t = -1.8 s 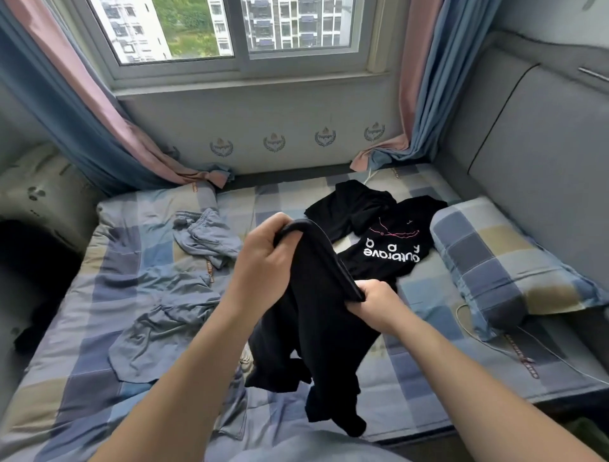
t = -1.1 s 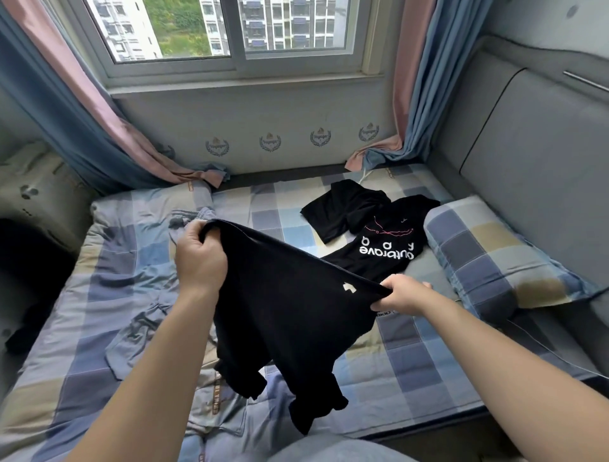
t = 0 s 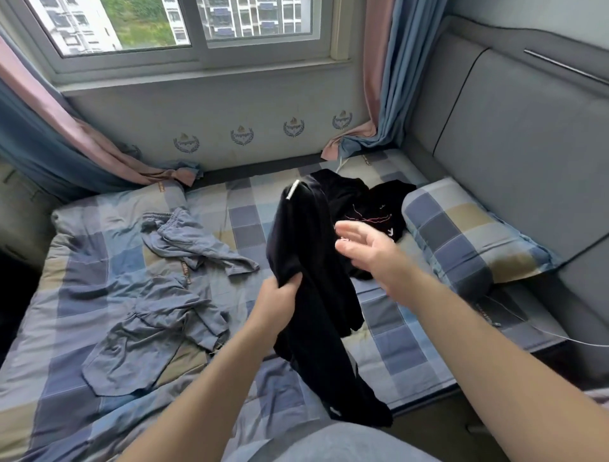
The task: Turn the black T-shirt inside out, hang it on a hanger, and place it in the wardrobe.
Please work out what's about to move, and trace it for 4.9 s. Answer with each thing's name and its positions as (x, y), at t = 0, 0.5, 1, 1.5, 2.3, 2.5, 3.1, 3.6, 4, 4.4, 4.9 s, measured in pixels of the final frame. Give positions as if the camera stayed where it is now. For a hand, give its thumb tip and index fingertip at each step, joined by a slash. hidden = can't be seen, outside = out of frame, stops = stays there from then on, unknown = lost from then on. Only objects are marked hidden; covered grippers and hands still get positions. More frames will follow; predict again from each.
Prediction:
black T-shirt with white face print and crosses: (319, 295) (302, 332) (334, 323) (311, 325) (323, 317) (338, 312) (301, 329) (282, 344) (285, 369) (292, 375) outside
left hand: (299, 272)/(305, 273) (289, 239)/(294, 243) (337, 327)/(316, 319) (320, 267)/(326, 266) (312, 315)/(293, 307) (290, 325)/(290, 321) (268, 269)/(278, 272) (291, 275)/(297, 280) (285, 293)/(290, 303) (248, 317)/(261, 312) (295, 433)/(299, 458)
right hand: (336, 244)/(333, 226) (322, 308)/(320, 319) (348, 260)/(336, 268) (321, 317)/(336, 264) (329, 256)/(321, 259) (346, 248)/(339, 249) (353, 288)/(355, 281) (296, 313)/(287, 278) (305, 337)/(300, 325) (385, 350)/(375, 342) outside

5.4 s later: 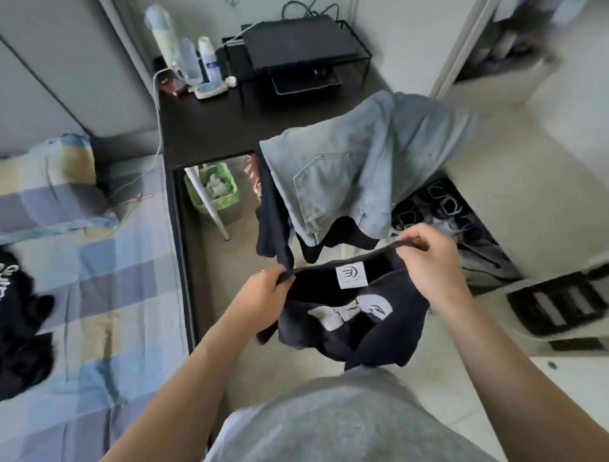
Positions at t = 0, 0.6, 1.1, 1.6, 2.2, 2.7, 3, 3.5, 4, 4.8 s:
black T-shirt with white face print and crosses: (347, 310) (528, 142) outside outside outside outside outside outside outside hidden
left hand: (289, 274)/(285, 291) (527, 76)/(515, 91) outside unknown
right hand: (401, 250)/(393, 243) outside outside unknown

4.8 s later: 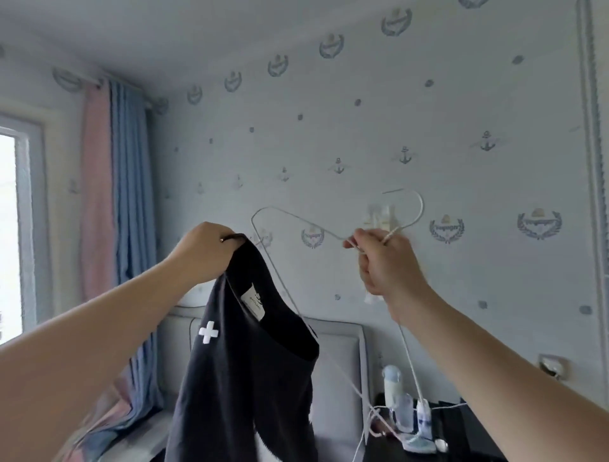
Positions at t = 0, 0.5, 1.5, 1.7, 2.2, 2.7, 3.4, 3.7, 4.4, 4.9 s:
black T-shirt with white face print and crosses: (247, 376) outside outside outside outside outside outside outside outside outside
white wire hanger: (343, 286) outside outside outside outside outside outside outside outside outside
left hand: (239, 236)/(239, 256) (86, 391)/(84, 413) outside outside outside outside outside outside outside outside
right hand: (357, 235)/(348, 247) (201, 459)/outside outside outside outside outside outside outside outside outside

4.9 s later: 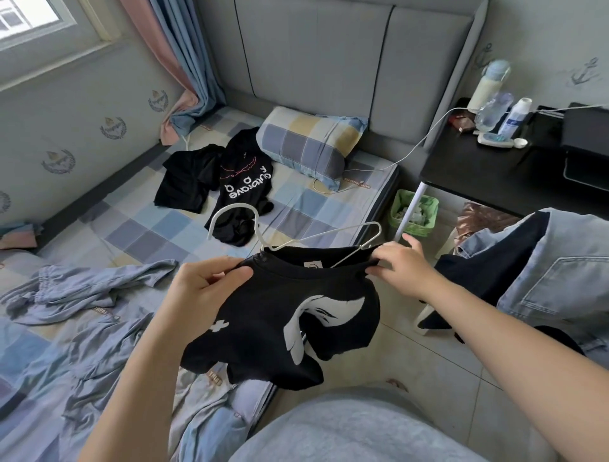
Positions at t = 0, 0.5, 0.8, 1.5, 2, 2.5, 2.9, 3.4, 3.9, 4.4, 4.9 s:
black T-shirt with white face print and crosses: (290, 314) (284, 302) (279, 315) (325, 324) (311, 330) (325, 326) (319, 321) (321, 326) (320, 324) (307, 327) (297, 313)
white wire hanger: (281, 255) (273, 242) (281, 263) (333, 271) (342, 282) (353, 262) (352, 268) (345, 269) (341, 273) (313, 271) (274, 262)
left hand: (250, 267)/(257, 265) (237, 253)/(247, 252) (246, 267)/(252, 275) (254, 277)/(258, 276) (256, 299)/(253, 299) (242, 321)/(239, 324) (236, 300)/(230, 299) (231, 317)/(226, 317) (248, 307)/(225, 292) (251, 285)/(251, 284) (215, 277)/(211, 271)
right hand: (369, 264)/(368, 263) (363, 250)/(360, 248) (363, 245)/(365, 252) (329, 256)/(335, 259) (321, 269)/(364, 282) (346, 235)/(373, 254) (338, 256)/(365, 272) (332, 254)/(366, 268) (333, 261)/(364, 278) (338, 283)/(333, 264) (372, 277)/(381, 279)

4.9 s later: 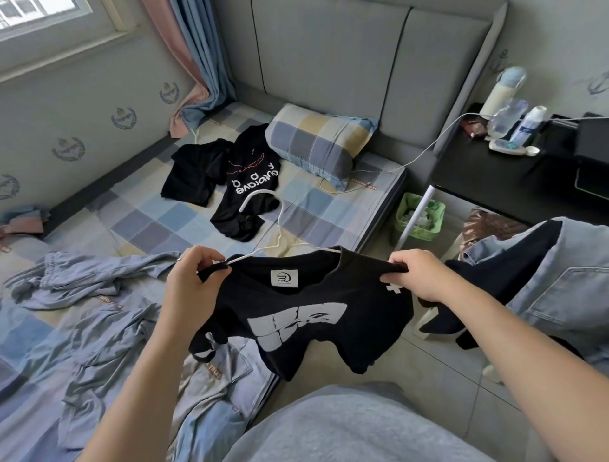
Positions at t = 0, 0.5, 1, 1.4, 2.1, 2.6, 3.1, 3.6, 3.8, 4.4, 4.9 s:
black T-shirt with white face print and crosses: (304, 310) (305, 308) (307, 313) (307, 313) (299, 300) (305, 317) (472, 393) outside outside outside outside
white wire hanger: (284, 257) (278, 265) (282, 270) (285, 260) (292, 252) (326, 267) (498, 348) outside outside outside hidden
left hand: (225, 270)/(222, 263) (239, 283)/(213, 284) (236, 273)/(216, 299) (242, 279)/(229, 294) (244, 265)/(245, 267) (278, 273)/(279, 273) (432, 310)/(444, 309) outside outside outside outside
right hand: (381, 278)/(390, 280) (388, 261)/(404, 262) (393, 262)/(390, 260) (395, 257)/(393, 256) (383, 267)/(390, 252) (384, 278)/(382, 281) (580, 418)/(583, 440) outside outside outside unknown

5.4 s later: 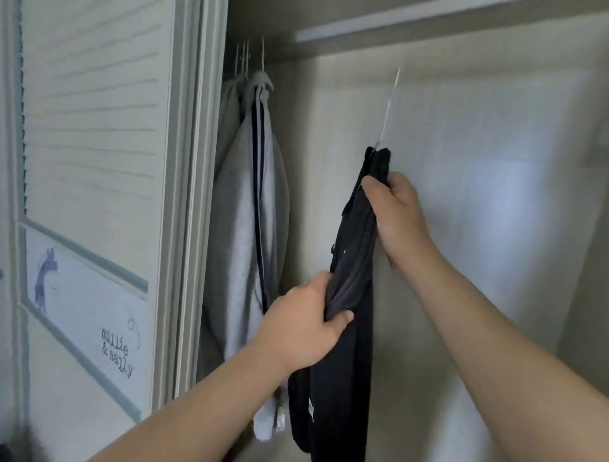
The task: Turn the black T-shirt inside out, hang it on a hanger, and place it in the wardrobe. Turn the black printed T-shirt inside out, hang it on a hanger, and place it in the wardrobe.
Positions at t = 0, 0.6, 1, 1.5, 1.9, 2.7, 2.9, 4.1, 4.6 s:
black T-shirt with white face print and crosses: (344, 314) (379, 185) (372, 190) (361, 209) (349, 215) (282, 203) (281, 202) hidden hidden
white wire hanger: (379, 152) (419, 37) (408, 38) (409, 55) (379, 59) (286, 77) (279, 83) hidden hidden
left hand: (352, 311)/(340, 295) (372, 173)/(366, 166) (347, 181)/(347, 174) (329, 195)/(328, 189) (311, 192)/(306, 187) (270, 182)/(267, 180) (270, 180)/(267, 177) unknown
right hand: (364, 176)/(364, 190) (409, 54)/(410, 62) (400, 53)/(400, 56) (390, 90)/(399, 89) (370, 84)/(374, 87) (291, 109)/(287, 103) (284, 115)/(285, 108) unknown

